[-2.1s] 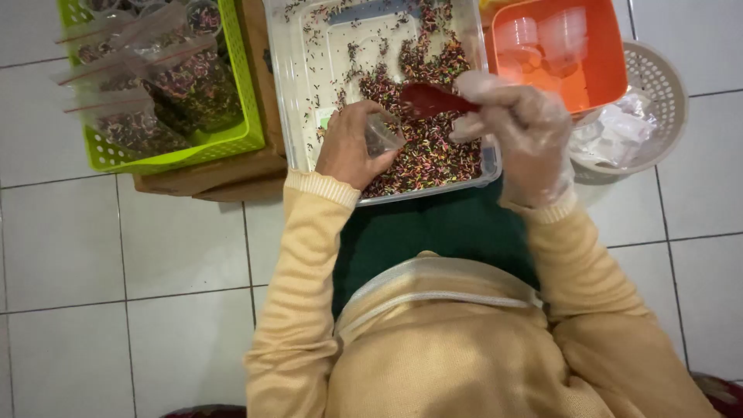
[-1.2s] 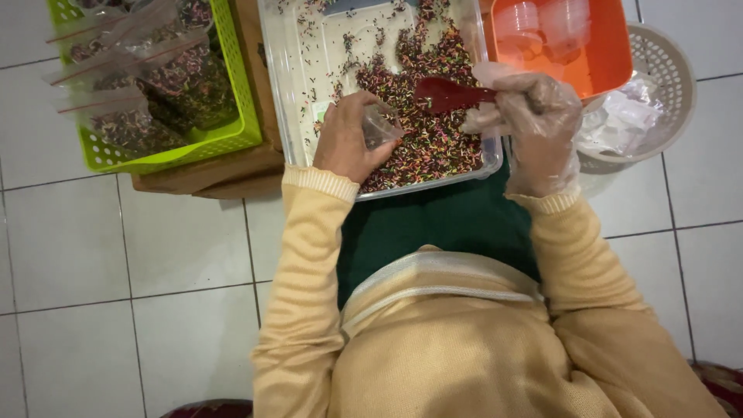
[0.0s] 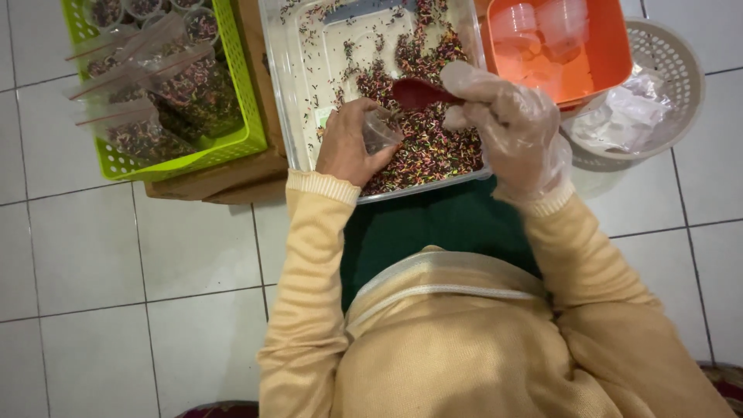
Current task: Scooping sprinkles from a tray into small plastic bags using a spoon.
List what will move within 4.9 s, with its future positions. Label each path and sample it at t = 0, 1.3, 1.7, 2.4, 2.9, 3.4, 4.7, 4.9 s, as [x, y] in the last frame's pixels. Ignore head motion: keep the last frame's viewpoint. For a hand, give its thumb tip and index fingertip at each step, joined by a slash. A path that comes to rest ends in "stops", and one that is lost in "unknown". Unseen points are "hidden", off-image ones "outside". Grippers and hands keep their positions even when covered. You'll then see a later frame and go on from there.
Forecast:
dark red plastic spoon: [426, 94] [425, 91] [429, 94] [454, 82] [467, 90] [453, 86] [461, 81] [457, 90]
right hand: [463, 98]/[464, 89] [475, 95]/[469, 115] [451, 68]/[424, 88] [483, 77]/[475, 84] [512, 75]/[500, 90] [494, 67]/[495, 76] [498, 77]/[488, 86] [509, 72]/[491, 87]

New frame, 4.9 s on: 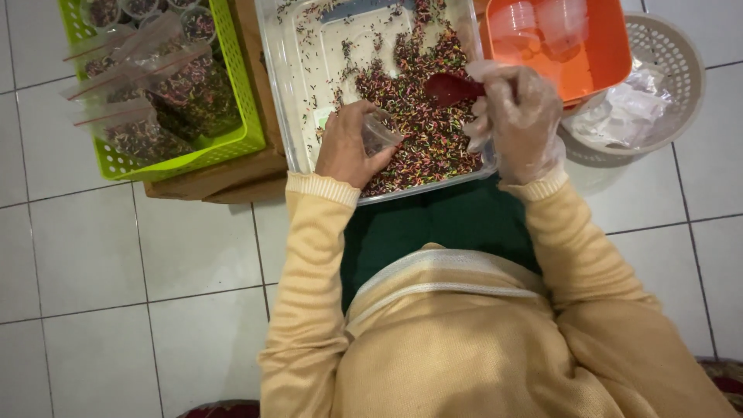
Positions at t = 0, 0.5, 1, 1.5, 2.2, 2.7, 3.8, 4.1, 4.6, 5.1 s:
dark red plastic spoon: [455, 89] [446, 79] [443, 86] [454, 94] [441, 91] [429, 97] [425, 94] [442, 100] [421, 84] [431, 98]
right hand: [506, 72]/[489, 87] [482, 73]/[467, 79] [491, 70]/[473, 86] [478, 87]/[473, 85] [486, 81]/[469, 94] [481, 76]/[469, 94] [468, 88]/[456, 96] [477, 89]/[472, 88] [456, 77]/[438, 76] [479, 80]/[467, 93]

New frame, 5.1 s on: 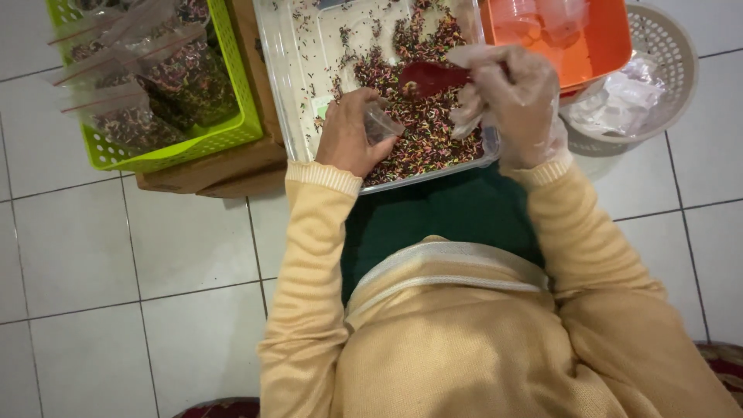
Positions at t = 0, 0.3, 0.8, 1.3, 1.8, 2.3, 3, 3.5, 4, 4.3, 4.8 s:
dark red plastic spoon: [435, 79] [435, 98] [445, 91] [457, 89] [447, 75] [433, 87] [421, 76] [426, 67] [414, 75] [434, 83] [413, 70]
right hand: [485, 59]/[472, 73] [483, 91]/[480, 101] [478, 85]/[477, 87] [508, 70]/[496, 96] [488, 76]/[471, 68] [484, 69]/[474, 72] [457, 59]/[447, 62] [469, 56]/[458, 57] [448, 73]/[448, 66] [470, 76]/[470, 76] [454, 64]/[448, 64]

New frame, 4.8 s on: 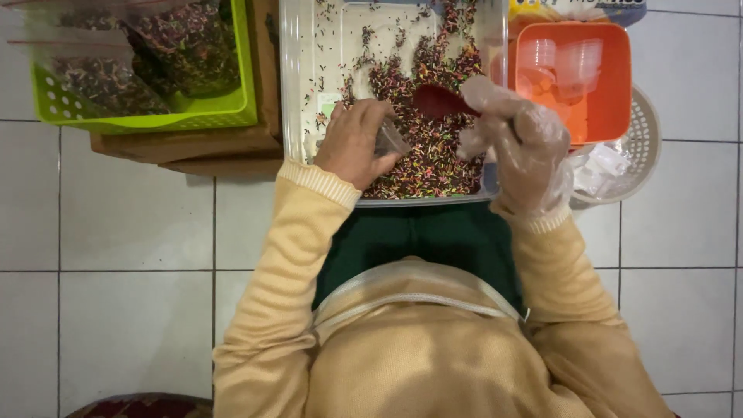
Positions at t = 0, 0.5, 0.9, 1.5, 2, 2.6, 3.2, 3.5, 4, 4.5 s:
dark red plastic spoon: [446, 103] [463, 105] [464, 109] [474, 109] [470, 113] [474, 122] [453, 125] [491, 102] [481, 109] [446, 108]
small clear zip bag: [390, 138] [391, 137] [392, 138] [392, 139] [383, 132] [351, 128] [393, 126] [398, 124] [398, 128] [400, 130]
left hand: [396, 159]/[393, 113] [401, 158]/[394, 116] [404, 156]/[397, 115] [399, 151]/[397, 120] [383, 142]/[390, 132] [339, 128]/[334, 133] [386, 135]/[387, 135] [398, 138]/[395, 128] [397, 149]/[400, 108] [394, 150]/[400, 109]
right hand: [488, 109]/[482, 107] [503, 105]/[494, 122] [514, 114]/[499, 117] [526, 107]/[507, 120] [508, 122]/[498, 114] [500, 122]/[498, 116] [483, 146]/[477, 143] [526, 133]/[519, 118] [505, 117]/[502, 113] [484, 140]/[486, 131]

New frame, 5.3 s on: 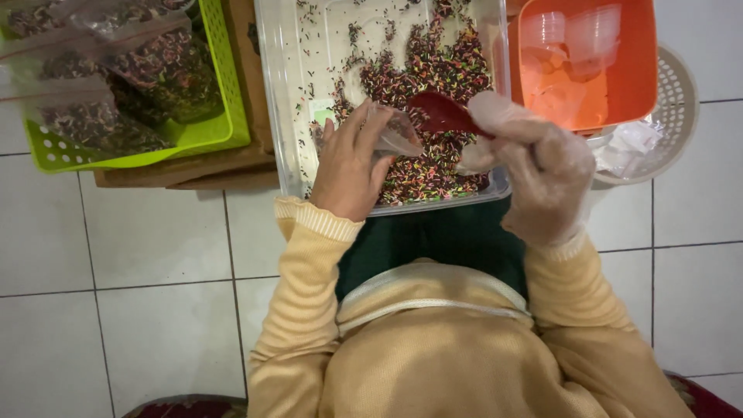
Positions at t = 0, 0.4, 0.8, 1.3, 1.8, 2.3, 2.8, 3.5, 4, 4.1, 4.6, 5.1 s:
dark red plastic spoon: [448, 114] [449, 106] [454, 118] [421, 128] [461, 111] [445, 122] [452, 107] [444, 121] [463, 117] [466, 121] [464, 127] [468, 139]
left hand: [391, 160]/[388, 111] [388, 155]/[389, 105] [386, 154]/[390, 105] [376, 151]/[394, 120] [374, 146]/[391, 137] [375, 148]/[389, 132] [375, 150]/[390, 132] [375, 151]/[388, 132] [376, 148]/[389, 131] [377, 149]/[390, 130] [375, 148]/[385, 129] [375, 146]/[385, 126]
right hand: [499, 131]/[491, 144] [495, 134]/[487, 126] [489, 119]/[483, 106] [459, 161]/[456, 160] [489, 131]/[486, 125] [502, 126]/[498, 117] [483, 132]/[480, 120] [482, 139]/[479, 134] [503, 134]/[497, 125] [510, 124]/[499, 125] [496, 151]/[495, 142] [502, 133]/[491, 128]

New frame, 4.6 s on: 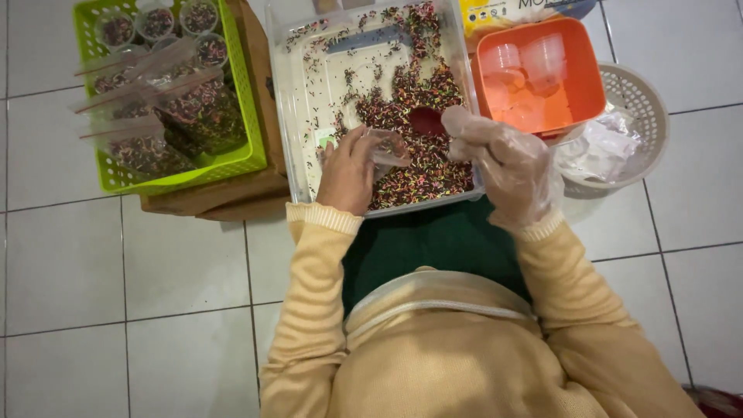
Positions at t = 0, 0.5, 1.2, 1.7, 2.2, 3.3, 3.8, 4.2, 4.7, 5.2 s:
dark red plastic spoon: [432, 122] [438, 133] [419, 119] [420, 132] [441, 132] [442, 127] [434, 131] [435, 129] [429, 127] [419, 128]
right hand: [460, 138]/[459, 131] [464, 125]/[454, 121] [442, 136]/[436, 134] [456, 136]/[447, 129] [467, 130]/[452, 136] [480, 120]/[471, 116] [463, 138]/[454, 130] [472, 126]/[462, 117] [438, 136]/[442, 118] [448, 134]/[447, 122]

